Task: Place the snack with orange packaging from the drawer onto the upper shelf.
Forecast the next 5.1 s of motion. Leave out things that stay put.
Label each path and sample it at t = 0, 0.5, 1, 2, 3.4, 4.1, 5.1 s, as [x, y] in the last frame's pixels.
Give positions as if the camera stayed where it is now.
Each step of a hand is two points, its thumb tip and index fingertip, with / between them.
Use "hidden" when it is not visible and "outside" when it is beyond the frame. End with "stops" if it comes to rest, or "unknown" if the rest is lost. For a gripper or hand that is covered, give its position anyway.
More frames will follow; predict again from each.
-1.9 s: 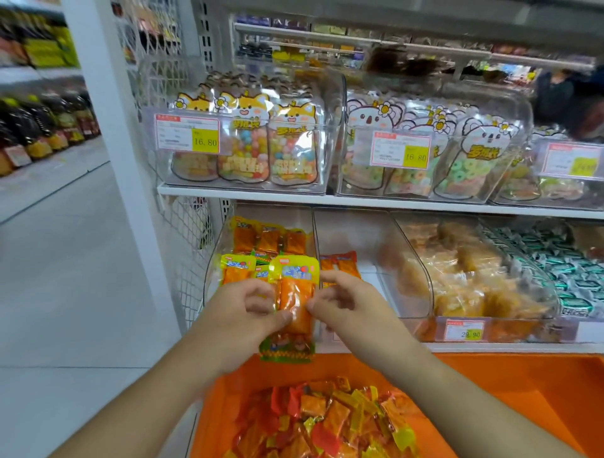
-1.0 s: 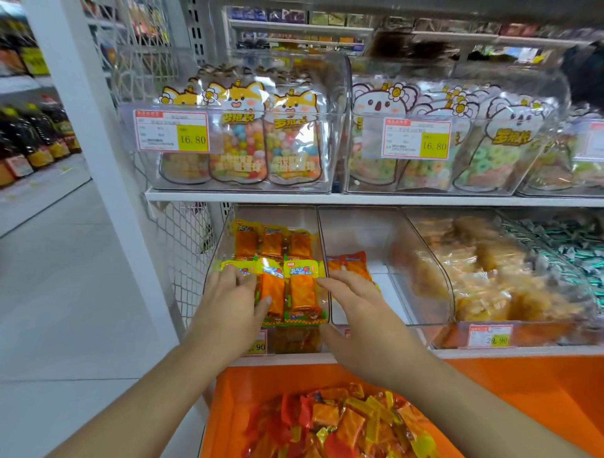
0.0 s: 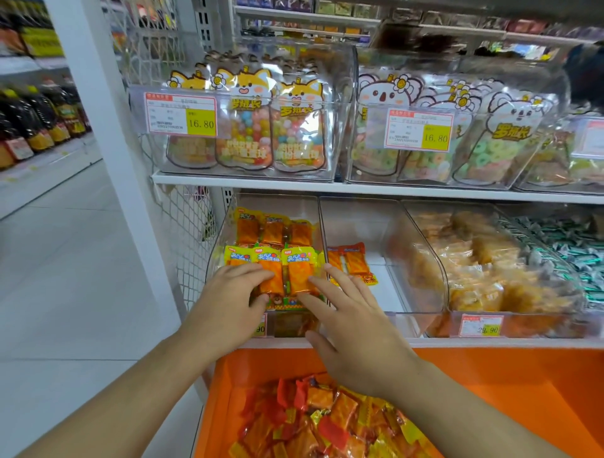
yellow-green edged orange snack packet: hidden outside outside outside [356, 355] hidden [343, 341]
red-topped orange snack packet: hidden outside outside outside [367, 364] [394, 338] [391, 329]
left hand: [268, 289]/[275, 263] [324, 433]/[330, 405] outside outside [350, 359]/[346, 328] [321, 363]/[351, 333] [314, 319]/[315, 271]
right hand: [306, 330]/[296, 290] [367, 443]/[351, 400] outside outside [380, 352]/[384, 322] [404, 344]/[392, 332] [406, 337]/[399, 317]

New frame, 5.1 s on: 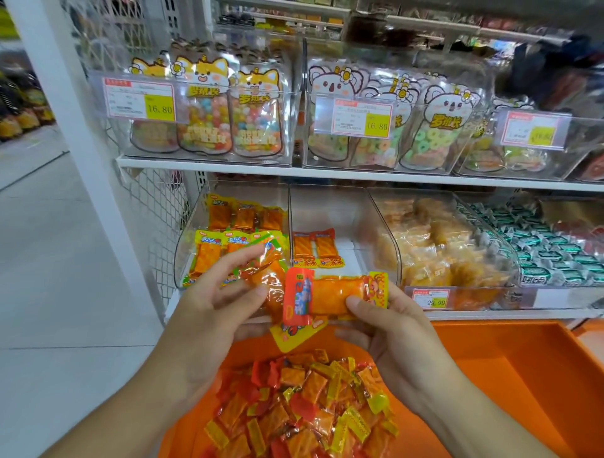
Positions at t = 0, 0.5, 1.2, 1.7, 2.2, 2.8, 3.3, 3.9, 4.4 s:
yellow-green edged orange snack packet: [271, 293] [270, 310] [300, 335] [333, 276] [330, 258] [327, 257] [334, 254] [301, 276] [257, 249]
red-topped orange snack packet: [335, 296] [333, 296] [324, 304] [347, 244] [347, 254] [349, 252] [344, 247] stops
left hand: [266, 288]/[267, 245] [263, 296]/[256, 282] [310, 333]/[292, 283] [352, 252]/[337, 232] [339, 242]/[334, 231] [340, 256]/[342, 252] [353, 240]/[356, 224] [301, 279]/[278, 233] [250, 250]/[245, 229]
right hand: [348, 302]/[345, 286] [343, 316]/[355, 288] [329, 307]/[352, 326] [388, 250]/[388, 239] [398, 261]/[395, 233] [403, 267]/[396, 237] [404, 270]/[395, 239] [312, 286]/[326, 266] [288, 290]/[284, 253]

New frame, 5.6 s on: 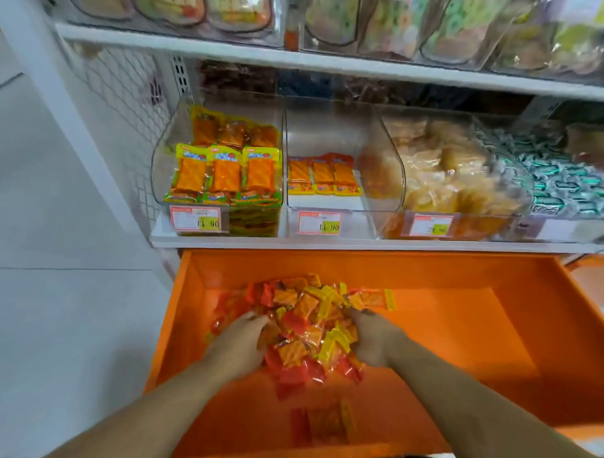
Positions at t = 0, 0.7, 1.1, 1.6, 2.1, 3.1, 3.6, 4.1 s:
bunch of red-topped orange snack packets: hidden hidden [298, 308] [307, 284] [314, 268] [317, 237] [304, 232] [305, 228]
left hand: [270, 342]/[274, 328] [303, 321]/[297, 301] [269, 315]/[271, 318] [269, 294]/[286, 280] [306, 278]/[315, 260] [326, 256]/[317, 229] [306, 234]/[302, 201] [312, 236]/[314, 210]
right hand: [357, 345]/[347, 312] [317, 321]/[321, 293] [329, 308]/[333, 311] [350, 272]/[356, 271] [349, 230]/[364, 241] [333, 230]/[338, 244] [334, 225]/[340, 239] [326, 216]/[337, 231]

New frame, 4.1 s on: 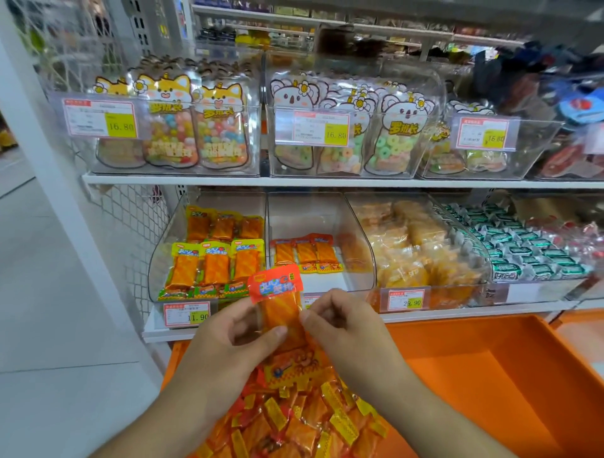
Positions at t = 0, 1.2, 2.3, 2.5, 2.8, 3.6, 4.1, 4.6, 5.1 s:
bunch of red-topped orange snack packets: [283, 323] [338, 285] stops
bunch of red-topped orange snack packets: hidden hidden hidden hidden hidden [296, 415] [303, 363] [297, 348] [295, 338]
left hand: [289, 331]/[289, 307] [337, 292]/[327, 280] [333, 368]/[339, 358] [295, 423]/[298, 411] [259, 441]/[254, 411] [262, 422]/[256, 415] [274, 369]/[280, 362] [297, 359]/[301, 340] [289, 349]/[280, 329]
right hand: [301, 310]/[312, 323] [374, 274]/[370, 244] [364, 346]/[360, 348] [357, 403]/[350, 390] [327, 426]/[313, 390] [342, 419]/[340, 421] [344, 365]/[336, 350] [301, 350]/[294, 317] [299, 348]/[302, 317]

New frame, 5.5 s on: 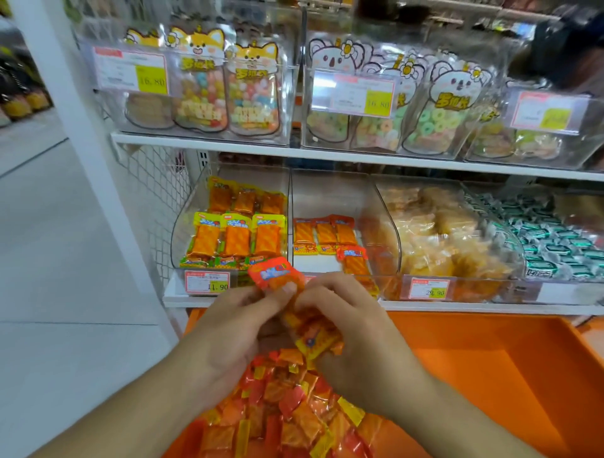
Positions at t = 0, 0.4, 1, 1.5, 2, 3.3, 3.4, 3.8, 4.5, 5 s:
bunch of red-topped orange snack packets: [297, 310] [296, 310] [326, 290] [310, 253] [307, 263] stops
bunch of red-topped orange snack packets: hidden hidden hidden hidden hidden hidden hidden [269, 420] [310, 351] [289, 336]
left hand: [292, 292]/[302, 296] [299, 310]/[298, 291] [325, 292]/[312, 267] [296, 282]/[292, 226] [290, 289]/[292, 233] [246, 418]/[238, 407] [237, 430]/[237, 410] [231, 448]/[230, 430] [290, 372]/[292, 359] [274, 285]/[299, 315]
right hand: [317, 348]/[295, 309] [309, 306]/[318, 281] [325, 276]/[333, 271] [310, 245]/[313, 236] [306, 263]/[308, 235] [300, 433]/[308, 391] [296, 443]/[304, 390] [304, 429]/[308, 391] [349, 338]/[358, 329] [326, 316]/[316, 309]

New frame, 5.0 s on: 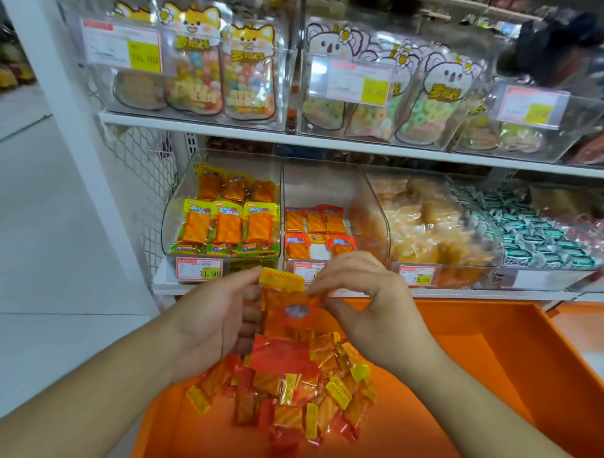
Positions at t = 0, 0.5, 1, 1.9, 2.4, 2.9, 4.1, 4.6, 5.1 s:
bunch of red-topped orange snack packets: [285, 319] [287, 297] [305, 294] [301, 308] [291, 303] [292, 293] [327, 239] [325, 249] [324, 251]
left hand: [269, 269]/[294, 299] [284, 309]/[291, 288] [290, 298]/[299, 282] [298, 334]/[303, 306] [284, 299]/[277, 272] [292, 302]/[299, 277] [336, 240]/[326, 228] [331, 250]/[323, 236] [326, 249]/[322, 240]
right hand: [321, 300]/[312, 293] [318, 281]/[326, 261] [320, 290]/[334, 291] [313, 304]/[323, 286] [309, 313]/[316, 297] [296, 310]/[320, 312] [376, 237]/[379, 213] stops

